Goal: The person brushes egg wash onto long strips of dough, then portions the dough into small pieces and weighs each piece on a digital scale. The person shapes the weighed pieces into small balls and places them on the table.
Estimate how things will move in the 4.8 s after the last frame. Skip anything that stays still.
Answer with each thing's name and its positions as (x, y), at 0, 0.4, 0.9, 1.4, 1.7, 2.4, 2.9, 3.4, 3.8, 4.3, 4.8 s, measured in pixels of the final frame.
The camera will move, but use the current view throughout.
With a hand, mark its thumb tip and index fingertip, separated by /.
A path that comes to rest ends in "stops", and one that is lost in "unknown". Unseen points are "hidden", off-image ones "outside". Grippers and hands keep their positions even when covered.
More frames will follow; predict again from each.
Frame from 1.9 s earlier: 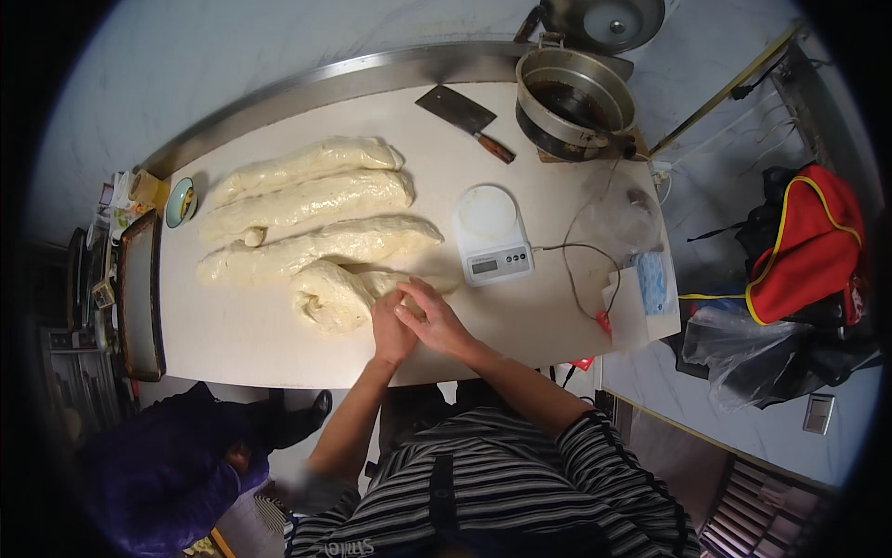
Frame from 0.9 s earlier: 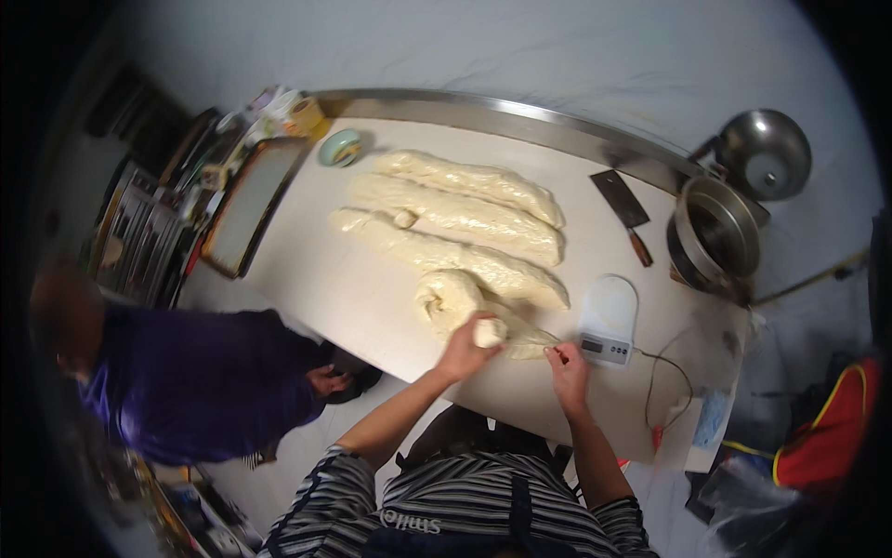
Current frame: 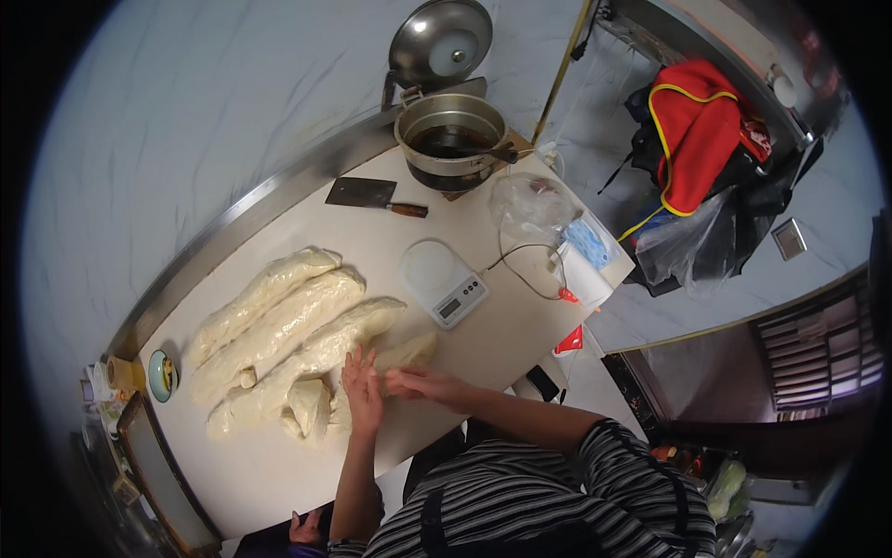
thin power cable: (527, 247) (523, 252) (522, 257) (519, 256) (518, 255) (518, 254) (518, 254) (521, 251) (510, 254) stops
left hand: (379, 372)/(370, 349) (418, 343)/(410, 329) (430, 314)/(412, 314) (432, 314)/(415, 317) (432, 314)/(415, 317) (429, 312)/(415, 315) (431, 314)/(416, 314) (423, 311)/(401, 308) (407, 348)/(389, 336) (381, 381)/(370, 368) (255, 426)/(239, 428)
right hand: (399, 377)/(390, 374) (494, 283)/(497, 283) (488, 275)/(489, 275) (489, 274)/(488, 275) (488, 275)/(487, 275) (486, 275)/(487, 275) (486, 276)/(487, 276) (492, 276)/(483, 266) (492, 321)/(481, 314) (473, 360)/(462, 359) (482, 350)/(472, 347)

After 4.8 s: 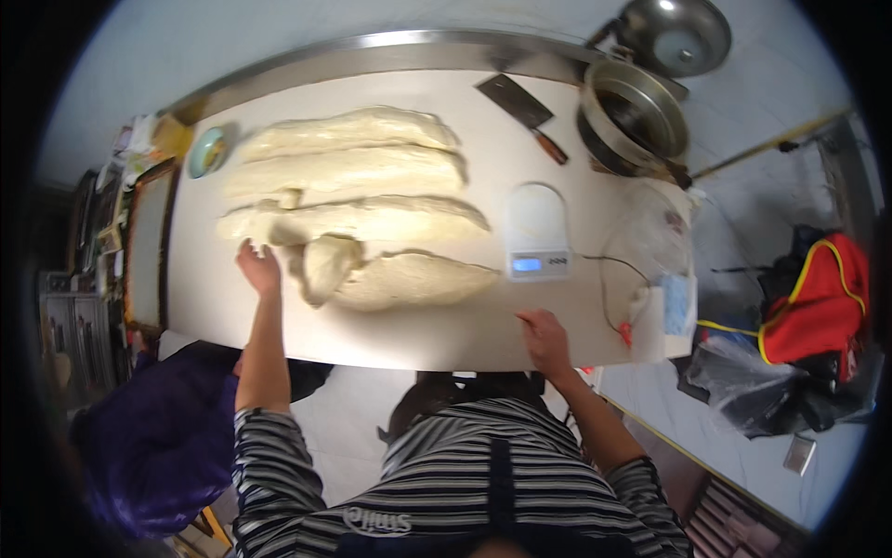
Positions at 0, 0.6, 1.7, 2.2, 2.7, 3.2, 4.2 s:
folded strip of dough: (390, 278) (390, 278) (390, 278) (390, 278) (394, 278) (394, 277) (360, 282)
small dough piece: (288, 198) (289, 196) hidden (231, 253) stops
left hand: (267, 247)/(251, 240) (292, 206)/(277, 191) (557, 234)/(555, 198) (354, 246)/(326, 215) (342, 264)/(323, 237) (329, 252)/(317, 240) (295, 287)/(304, 293)
right hand: (528, 325)/(522, 315) (516, 330)/(512, 322) (545, 334)/(540, 327) (549, 324)/(546, 316) (531, 323)/(527, 317) (553, 259)/(559, 240) (421, 279)/(415, 257)

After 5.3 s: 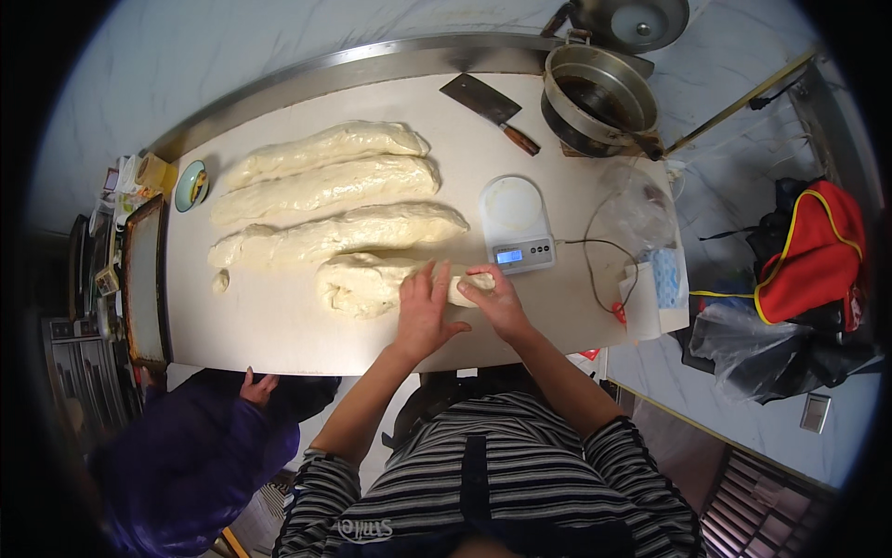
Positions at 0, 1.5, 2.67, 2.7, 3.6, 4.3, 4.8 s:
small dough piece: hidden (496, 278) (519, 205) (519, 205) (470, 179) (232, 258) (232, 258)
left hand: (462, 319)/(449, 264) (477, 274)/(464, 270) (450, 266)/(444, 264) (450, 266)/(444, 264) (431, 290)/(429, 269) (431, 265)/(428, 257) (432, 265)/(422, 253)
right hand: (463, 285)/(468, 272) (481, 257)/(482, 267) (442, 243)/(448, 245) (444, 244)/(449, 246) (464, 195)/(470, 183) (416, 241)/(429, 245) (436, 259)/(441, 263)

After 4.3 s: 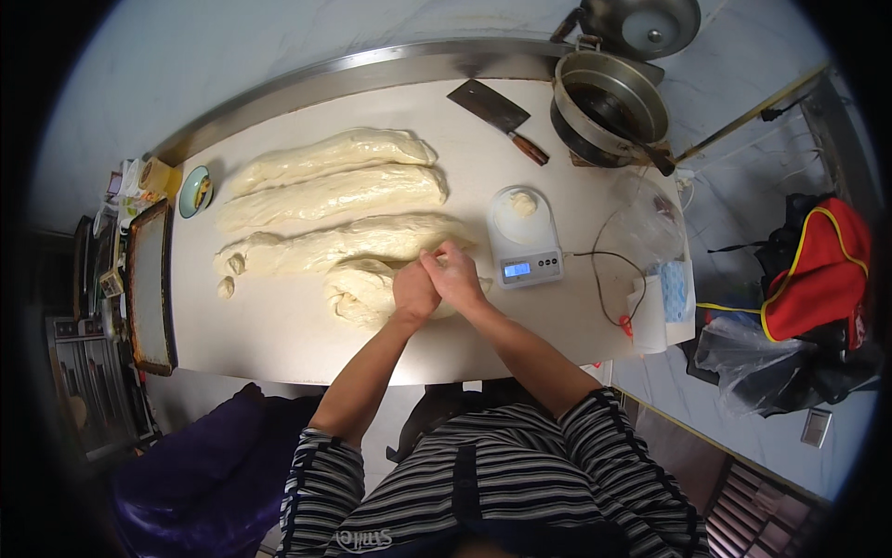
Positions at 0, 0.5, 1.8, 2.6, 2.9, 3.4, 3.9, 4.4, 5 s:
small dough piece: hidden hidden (532, 226) (532, 227) (454, 192) (283, 228) stops
small dough piece: hidden hidden hidden hidden hidden (516, 207) (516, 207) (516, 207) (525, 172)
small dough piece: hidden hidden hidden hidden hidden hidden (437, 279) (539, 219) (531, 208)
left hand: (437, 277)/(435, 268) (439, 277)/(429, 264) (426, 273)/(422, 269) (406, 308)/(413, 272) (420, 288)/(411, 266) (428, 274)/(420, 256) (432, 276)/(426, 276) (413, 297)/(414, 260) (406, 308)/(409, 269)
right hand: (422, 253)/(436, 257) (443, 273)/(448, 276) (413, 254)/(422, 254) (531, 235)/(546, 223) (465, 204)/(468, 183) (410, 256)/(420, 253) (419, 265)/(427, 264) (526, 215)/(544, 214) (520, 183)/(531, 172)

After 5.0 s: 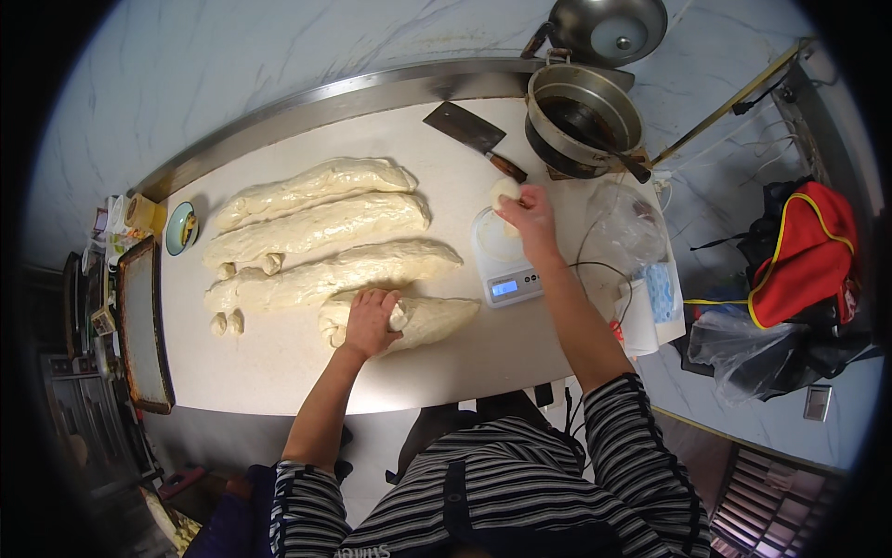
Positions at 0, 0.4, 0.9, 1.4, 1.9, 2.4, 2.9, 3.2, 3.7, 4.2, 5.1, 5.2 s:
white digital kitchen scale: (506, 257) (506, 257) (506, 257) (506, 257) (506, 257) (506, 257) (505, 256) (557, 240) (557, 241) (559, 236) stops
thin power cable: (591, 262) (591, 262) (591, 262) (591, 262) (591, 262) (591, 262) (591, 262) (591, 262) (629, 281) (627, 281) stops
small dough piece: (505, 193) (553, 241) (522, 262) (491, 284) (430, 289) (425, 288) stops
small dough piece: (511, 227) (511, 227) (509, 230) (474, 261) (446, 273) (441, 279) stops
left hand: (398, 335)/(399, 296) (399, 331)/(397, 294) (398, 332)/(395, 293) (403, 327)/(401, 290) (404, 325)/(402, 288) (448, 315)/(446, 293) (479, 268)/(460, 254) (520, 250)/(509, 232) (515, 263)/(516, 246) (515, 268)/(523, 238) (549, 242)/(563, 206) (550, 243)/(563, 207)
right hand: (500, 203)/(510, 191) (559, 208)/(552, 213) (509, 244)/(512, 215) (483, 246)/(476, 256) (451, 288)/(453, 265) (529, 302)/(529, 307) (538, 306)/(536, 313) (555, 310)/(553, 316) (591, 270)/(592, 270) (594, 267)/(593, 267) (590, 267)/(589, 267) (587, 270)/(586, 270)

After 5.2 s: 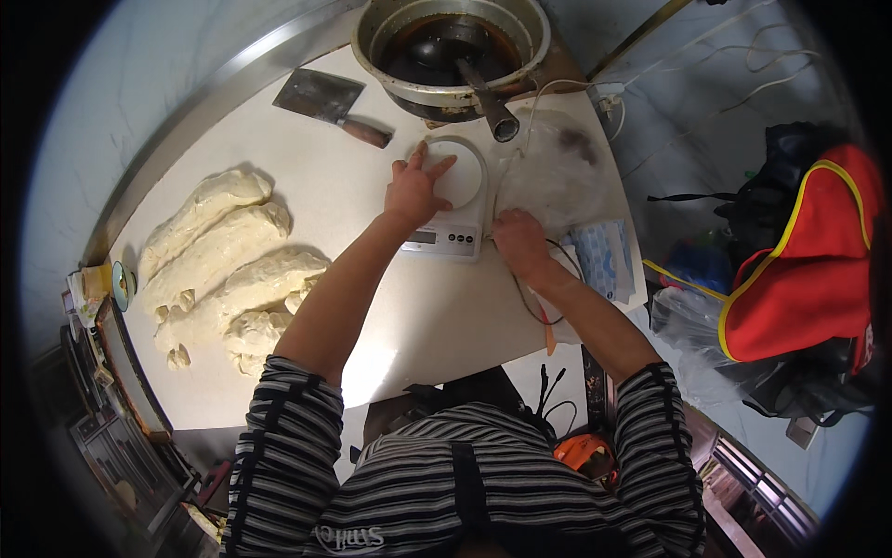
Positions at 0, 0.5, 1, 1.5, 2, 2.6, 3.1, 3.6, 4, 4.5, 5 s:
thin power cable: (553, 243) (556, 248) (580, 239) (580, 255) (643, 428) (637, 312) (589, 290) (551, 274) (534, 252) (534, 252) hidden
left hand: (444, 210)/(455, 160) (444, 210)/(456, 158) (448, 207)/(458, 157) (442, 193)/(428, 142) (427, 206)/(400, 174) (660, 113)/(657, 117) (610, 121)/(641, 96) (619, 189)/(656, 156) (451, 245)/(454, 208) (350, 317)/(333, 299) (341, 345)/(337, 336)
right hand: (502, 234)/(501, 233) (508, 236)/(508, 236) (531, 221)/(532, 221) (613, 165)/(618, 168) unknown

